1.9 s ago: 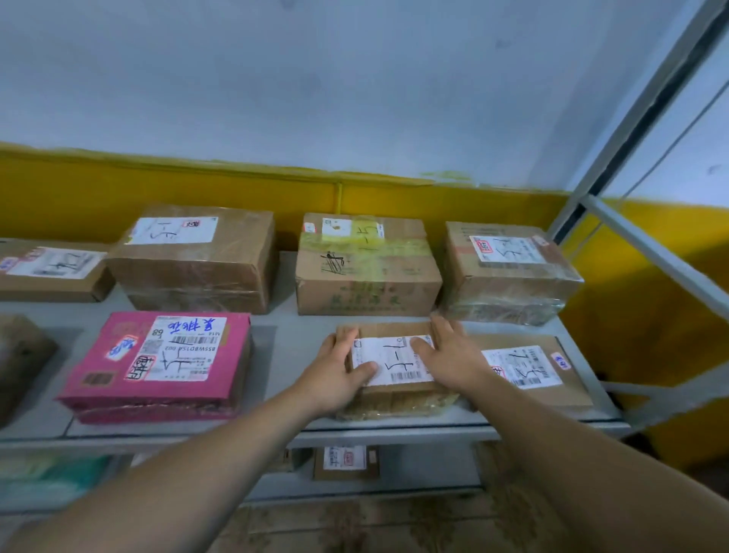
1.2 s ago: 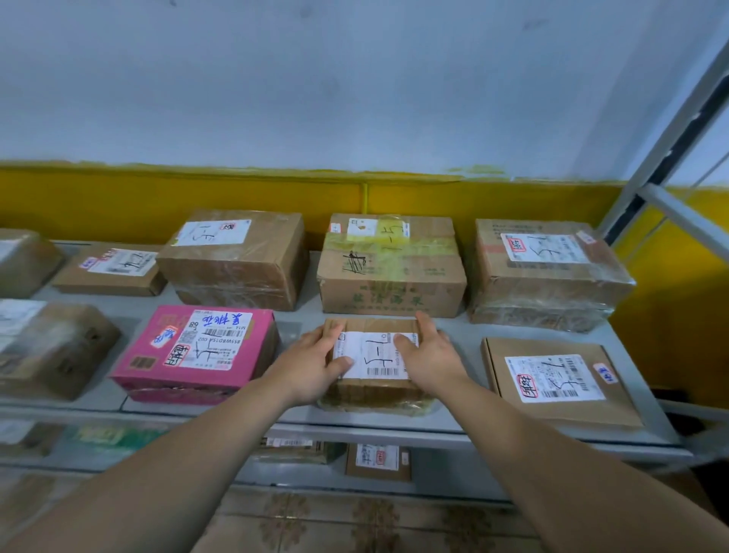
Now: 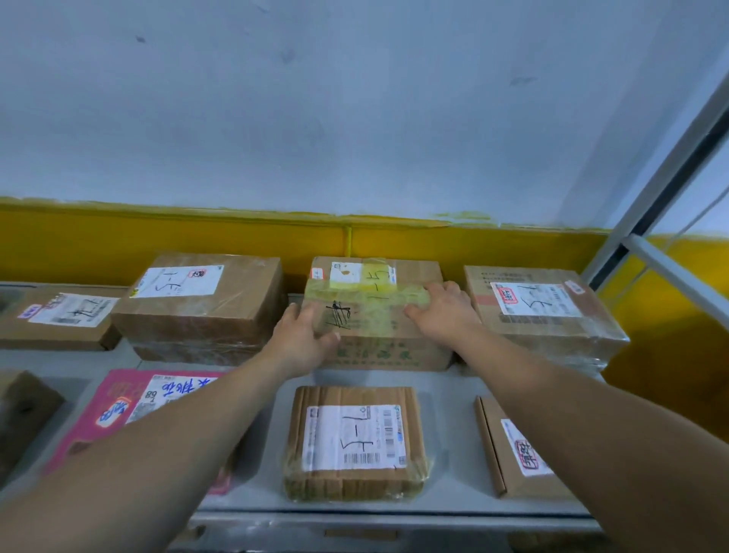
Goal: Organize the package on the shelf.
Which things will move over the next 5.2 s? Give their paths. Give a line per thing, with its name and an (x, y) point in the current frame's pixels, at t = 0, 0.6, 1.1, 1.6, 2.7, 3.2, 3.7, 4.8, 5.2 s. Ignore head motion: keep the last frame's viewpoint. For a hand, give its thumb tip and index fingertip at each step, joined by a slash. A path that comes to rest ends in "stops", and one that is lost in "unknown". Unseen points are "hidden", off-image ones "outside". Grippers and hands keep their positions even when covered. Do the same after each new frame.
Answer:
clear-taped cardboard box with red-stamped label: (540, 316) (540, 316) (540, 316) (540, 316) (540, 316) (535, 313) (536, 321) (540, 334) (540, 334)
left hand: (337, 330)/(321, 297) (326, 327)/(303, 302) (345, 325)/(327, 296) (477, 415)/(461, 360) (527, 415)/(491, 369) (511, 319)/(485, 293) (510, 325)/(486, 301) outside/(419, 491) outside
right hand: (406, 302)/(427, 281) (386, 301)/(401, 283) (403, 297)/(424, 270) (541, 393)/(562, 369) (577, 341)/(586, 318) (558, 304)/(572, 284) (561, 314)/(577, 294) (488, 478)/(496, 421) outside/(467, 543)

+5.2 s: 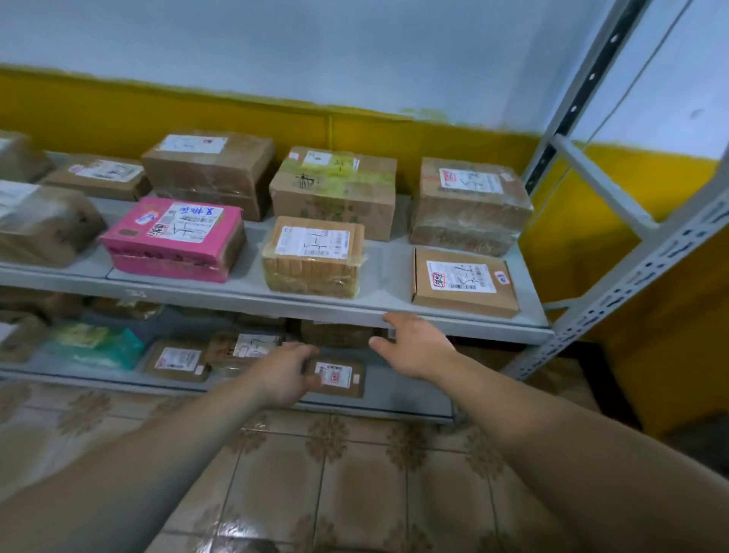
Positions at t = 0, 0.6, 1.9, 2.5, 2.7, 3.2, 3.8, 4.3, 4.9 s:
large printed cardboard box marked 1-7: (245, 351) (245, 351) (245, 351) (245, 351) (245, 351) (256, 356) (258, 360) (255, 353) (255, 353)
left hand: (326, 373)/(320, 347) (305, 393)/(305, 365) (335, 391)/(325, 369) (312, 381)/(305, 358) (290, 378)/(285, 356) (233, 347)/(219, 334) (234, 353)/(222, 342) (309, 356)/(302, 337) (350, 343)/(344, 321)
right hand: (369, 335)/(383, 313) (353, 374)/(364, 359) (358, 380)/(368, 367) (325, 356)/(338, 342) (303, 353)/(316, 336) (271, 347)/(281, 329) (270, 357)/(281, 338) (331, 351)/(343, 340) (388, 348)/(401, 337)

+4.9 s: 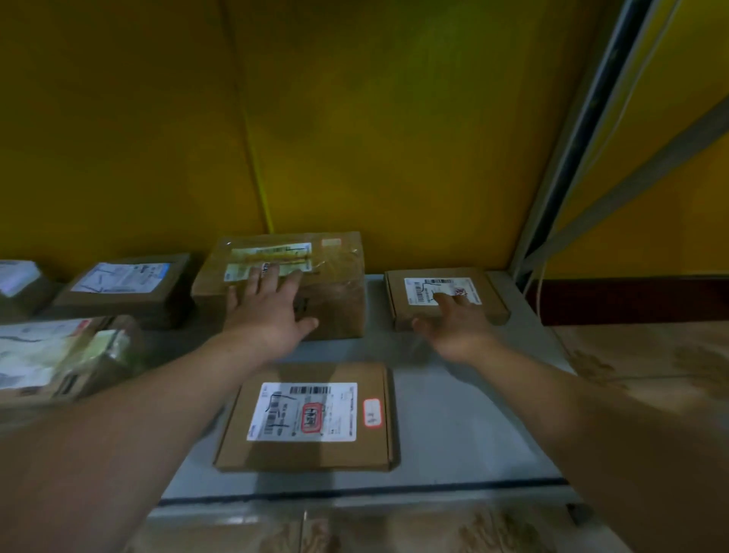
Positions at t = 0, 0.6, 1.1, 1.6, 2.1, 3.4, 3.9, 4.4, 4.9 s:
left hand: (317, 312)/(296, 263) (305, 296)/(303, 260) (286, 292)/(274, 259) outside outside outside outside outside outside
right hand: (411, 314)/(435, 292) (411, 313)/(428, 290) (375, 262)/(402, 254) (76, 289)/(135, 266) outside (73, 303)/(118, 278) outside outside outside

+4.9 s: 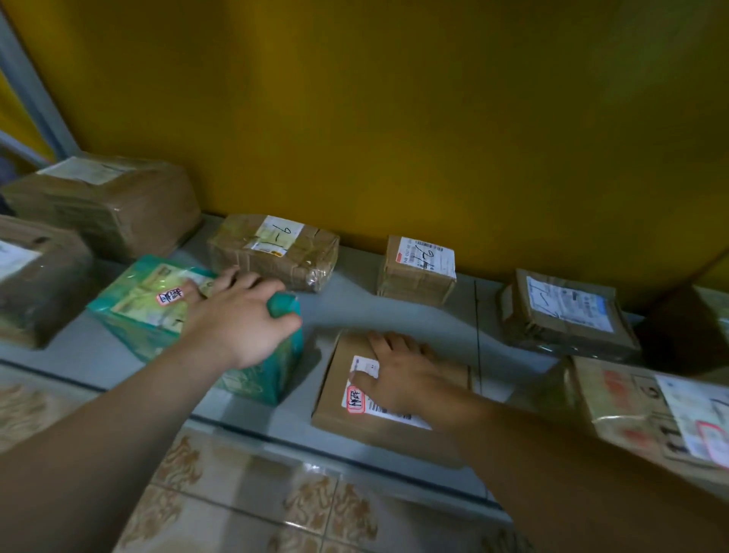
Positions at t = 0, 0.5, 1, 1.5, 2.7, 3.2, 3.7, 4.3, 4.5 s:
left hand: (296, 312)/(284, 278) (297, 308)/(283, 279) (297, 309)/(285, 278) (302, 298)/(286, 270) (215, 281)/(191, 245) (235, 288)/(217, 257) (234, 286)/(216, 255) (233, 279)/(216, 254) (239, 264)/(219, 236)
right hand: (352, 372)/(370, 331) (378, 305)/(404, 267) (380, 282)/(400, 250) (378, 296)/(395, 261) (252, 303)/(286, 257) (271, 260)/(297, 223) (281, 290)/(295, 251) (259, 264)/(290, 235) (262, 257)/(294, 230)

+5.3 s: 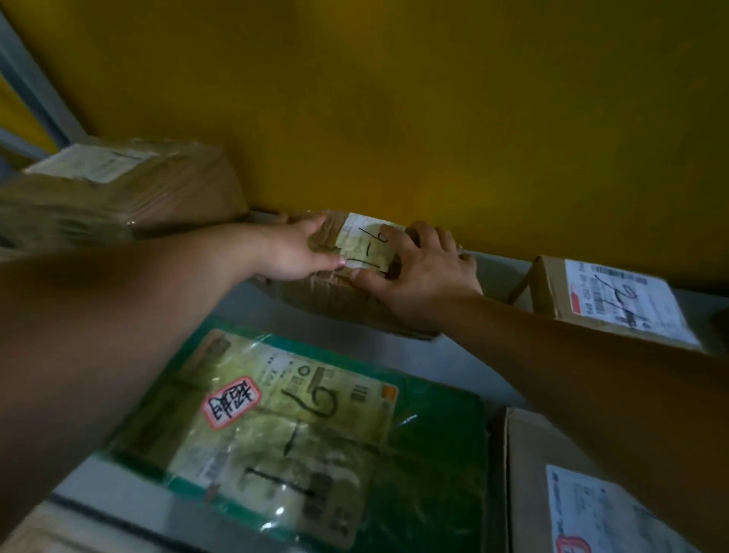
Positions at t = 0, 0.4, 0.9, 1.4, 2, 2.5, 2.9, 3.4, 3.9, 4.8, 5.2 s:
rounded tape-wrapped brown parcel marked 1-6: (353, 271) (352, 269) (364, 259) stops
large tape-covered brown box with pale label: (128, 204) (128, 204) (128, 204) (128, 204) (128, 204) (128, 204) (128, 204) (128, 204) (128, 204) (133, 207) (148, 208)
left hand: (345, 260)/(324, 208) (342, 259)/(326, 211) (188, 247)/(191, 196) outside outside outside outside outside outside (66, 179)/(69, 159) (86, 185)/(90, 166)
right hand: (354, 267)/(382, 224) (350, 272)/(383, 228) (259, 228)/(320, 187) outside/(57, 231) outside/(69, 233) outside/(66, 232) (3, 293)/(86, 244) outside/(72, 246) outside/(29, 190) unknown

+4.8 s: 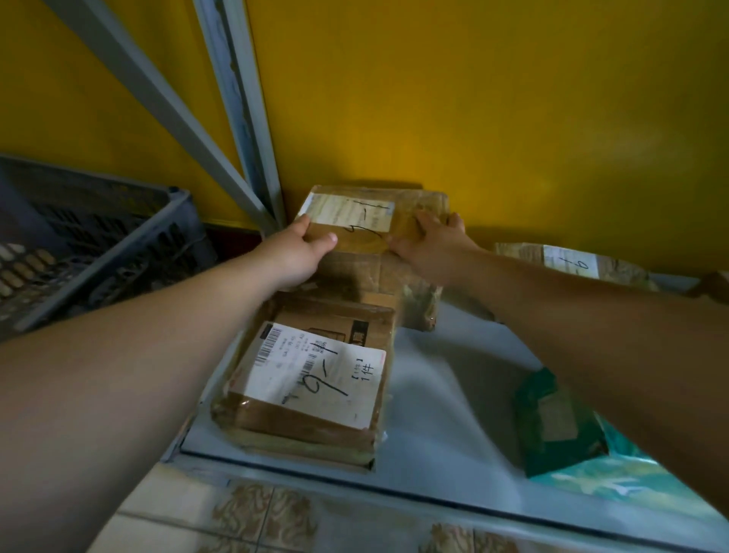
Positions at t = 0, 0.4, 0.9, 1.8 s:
large tape-covered brown box with pale label: (367, 249) (386, 249) (389, 251) (392, 265)
left hand: (334, 230)/(306, 210) (351, 234)/(324, 215) (356, 238)/(324, 213) (395, 382)/(358, 311)

